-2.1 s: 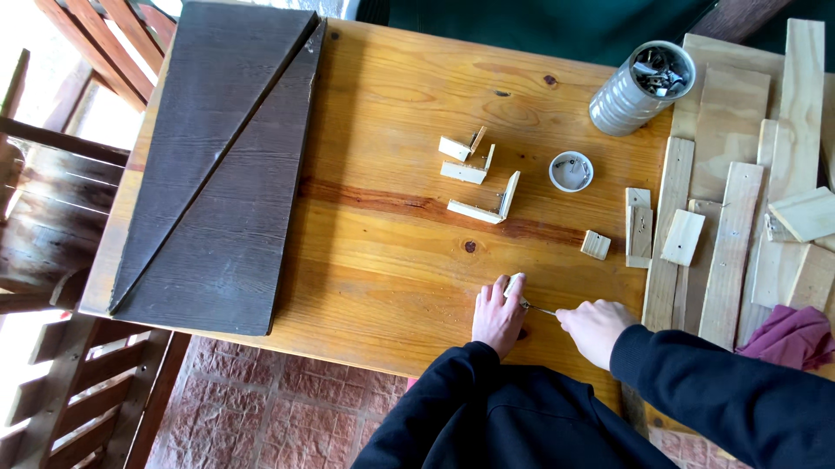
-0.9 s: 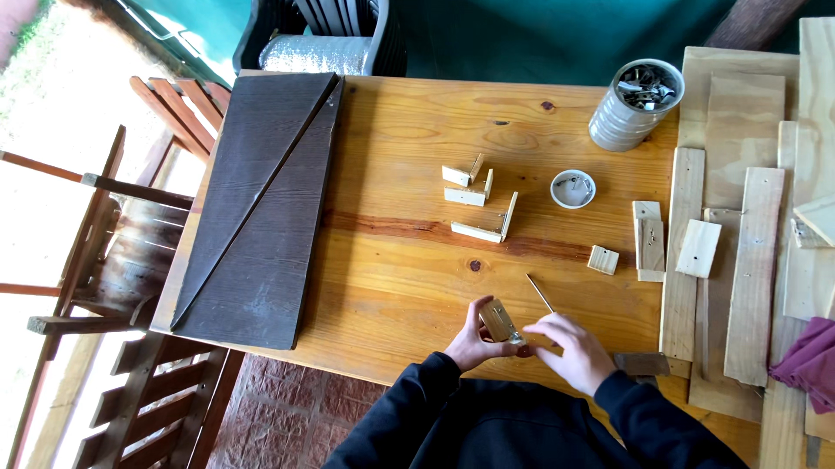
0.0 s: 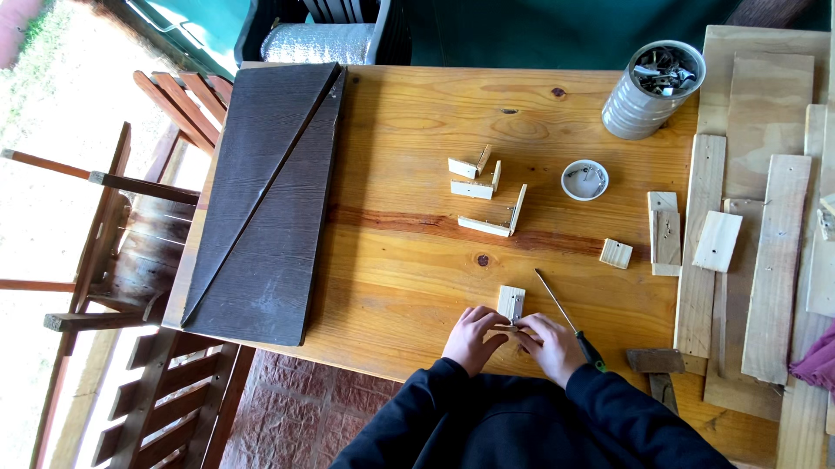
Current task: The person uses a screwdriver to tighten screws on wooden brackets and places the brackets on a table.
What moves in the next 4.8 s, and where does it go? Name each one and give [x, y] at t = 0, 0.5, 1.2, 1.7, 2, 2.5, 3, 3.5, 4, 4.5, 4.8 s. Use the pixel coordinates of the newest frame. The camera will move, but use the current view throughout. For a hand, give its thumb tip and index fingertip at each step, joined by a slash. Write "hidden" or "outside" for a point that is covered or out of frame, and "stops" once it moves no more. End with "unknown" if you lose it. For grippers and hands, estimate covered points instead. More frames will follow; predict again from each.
screwdriver with black and green handle: [571, 326] [571, 326] [571, 326] [571, 326] [571, 326] [556, 333] [438, 360] [419, 355] [377, 332] [345, 323] [345, 342]
left hand: [509, 335]/[509, 323] [492, 310]/[500, 307] [500, 323]/[500, 290] [505, 327]/[504, 294] [506, 328]/[506, 295] [511, 325]/[505, 293] [512, 320]/[505, 296] stops
right hand: [514, 334]/[515, 326] [522, 318]/[519, 308] [517, 322]/[520, 318] [520, 329]/[523, 318] [522, 326]/[525, 318] [599, 331]/[593, 318] [585, 318]/[597, 323] [576, 310]/[576, 315] [564, 319]/[565, 326] [552, 301]/[555, 307] [565, 314]/[565, 316]

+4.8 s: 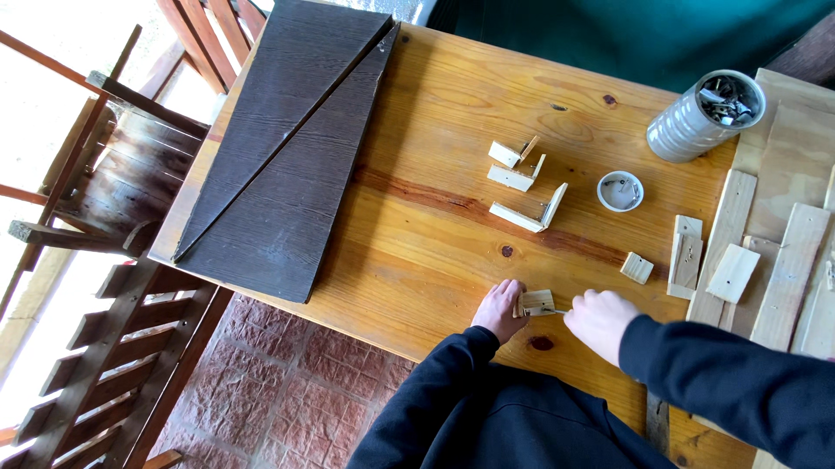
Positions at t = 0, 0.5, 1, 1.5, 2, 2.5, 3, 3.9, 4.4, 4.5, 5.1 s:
screwdriver with black and green handle: [558, 311] [563, 312] [562, 311] [551, 319] [541, 314] [551, 314] [558, 308] [554, 309] [546, 311] [544, 311] [597, 304]
right hand: [586, 320]/[584, 323] [595, 324]/[590, 329] [582, 321]/[580, 318] [571, 325]/[572, 330] [561, 324]/[565, 331] [571, 325]/[581, 336] [569, 311]/[573, 315] [572, 311]/[574, 321] [569, 321]/[574, 326] [566, 324]/[573, 332] [601, 306]/[599, 306]

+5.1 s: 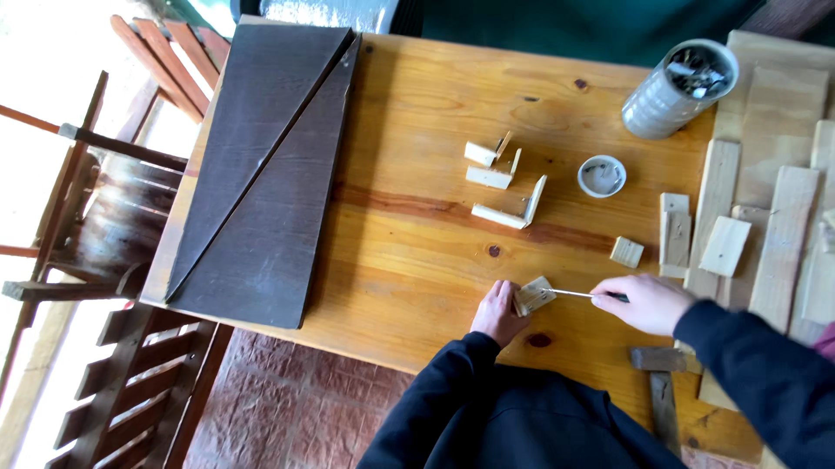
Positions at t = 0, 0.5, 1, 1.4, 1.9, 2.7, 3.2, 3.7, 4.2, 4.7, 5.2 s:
screwdriver with black and green handle: [590, 296] [575, 310] [587, 291] stops
small wooden corner bracket: [532, 296] [515, 292] [504, 312] [506, 276] [515, 183] [516, 196] [514, 192] [503, 193] stops
small wooden corner bracket: [487, 152] [487, 152] [487, 152] [487, 152] [487, 152] [487, 152] [487, 152] [487, 152] [493, 152] [483, 151] [543, 245]
left hand: [525, 314]/[519, 293] [519, 311]/[495, 273] [510, 318]/[508, 290] [514, 296]/[514, 275] [513, 194]/[512, 192] [502, 200]/[514, 205] [520, 203]/[513, 183] [493, 169]/[503, 171] [509, 173]/[506, 174] [474, 152]/[480, 149] [522, 251]/[536, 247]
right hand: [594, 298]/[594, 297] [575, 331]/[578, 310] [528, 320]/[524, 318] [524, 303]/[524, 289] [558, 309]/[550, 303] [577, 313]/[566, 315] [581, 314]/[568, 315] [584, 315]/[572, 317] [584, 316]/[571, 317] [596, 316]/[582, 317] [601, 276]/[585, 263]

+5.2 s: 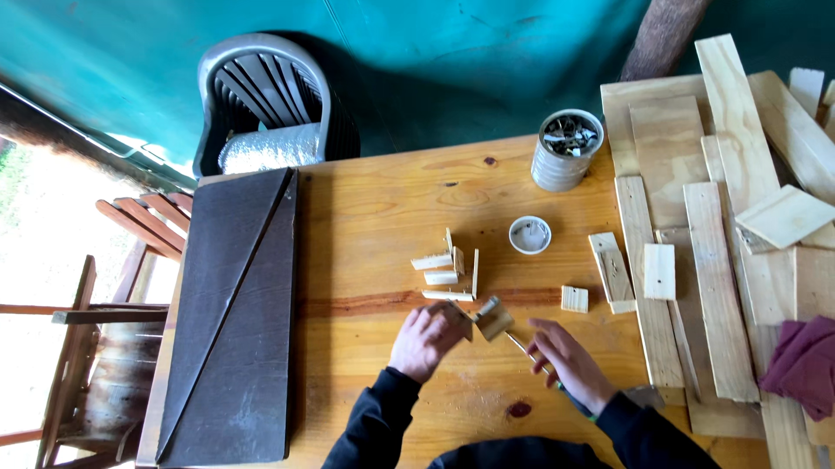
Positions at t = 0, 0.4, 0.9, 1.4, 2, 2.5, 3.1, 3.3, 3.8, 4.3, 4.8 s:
screwdriver with black and green handle: [543, 367] [543, 367] [543, 367] [521, 356] [533, 380] [495, 370] [471, 369] [472, 367] [476, 363] [500, 378] [498, 374]
small wooden corner bracket: [480, 319] [500, 374] [474, 375] [471, 372] [479, 375] [488, 372] [489, 366] stops
left hand: [459, 332]/[470, 325] [455, 379]/[470, 358] [468, 376]/[466, 362] [465, 371]/[457, 348] [488, 386]/[464, 350] [498, 383]/[475, 343] stops
right hand: [537, 337]/[528, 323] [510, 367]/[504, 356] [486, 380]/[487, 372] [530, 373]/[534, 358] [560, 385]/[544, 369] [522, 363]/[534, 365] [497, 353]/[508, 358] [499, 352]/[503, 353] [499, 341]/[508, 346] [546, 363]/[541, 366] [537, 359]/[540, 365]

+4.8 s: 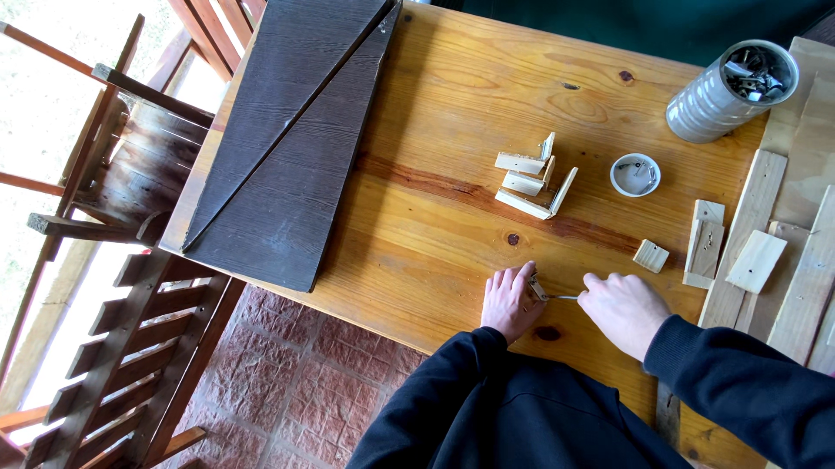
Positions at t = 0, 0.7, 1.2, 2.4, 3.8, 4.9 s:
screwdriver with black and green handle: [569, 297] [556, 299] [554, 297] [571, 296] [602, 272] [573, 271]
right hand: [601, 300]/[600, 306] [583, 304]/[586, 313] [584, 306]/[586, 316] [584, 293]/[595, 295] [618, 269]/[621, 284] [557, 307]/[571, 300]

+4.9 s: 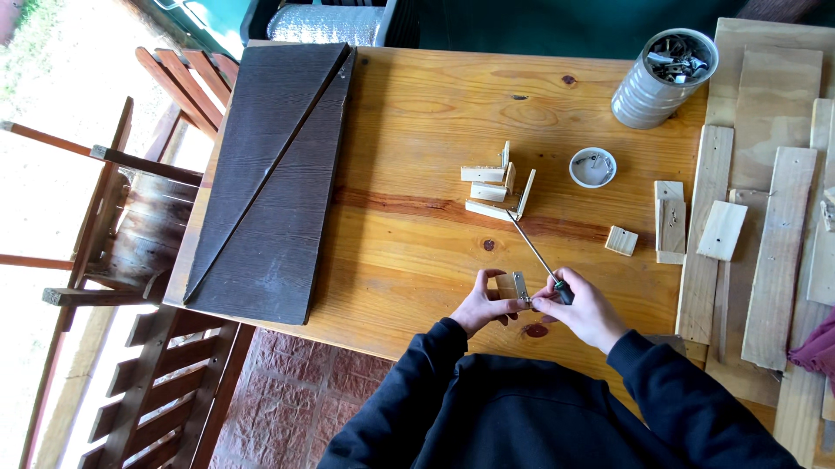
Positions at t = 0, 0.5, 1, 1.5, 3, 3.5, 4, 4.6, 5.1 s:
screwdriver with black and green handle: [543, 262] [546, 278] [560, 301] [546, 292] hidden hidden [524, 277] hidden hidden
small wooden corner bracket: [510, 288] [506, 283] [494, 282] [508, 287] hidden hidden [513, 281] hidden hidden
left hand: [523, 304]/[504, 275] [529, 316]/[499, 276] [490, 282]/[479, 264] [508, 295]/[508, 281] [507, 285]/[507, 283] stops
right hand: [536, 299]/[549, 291] [542, 305]/[550, 304] [567, 309]/[568, 313] [564, 301]/[567, 304] [529, 288]/[530, 295] [526, 280]/[529, 285] [531, 271]/[543, 267] [523, 271]/[526, 276] [532, 282]/[537, 286]

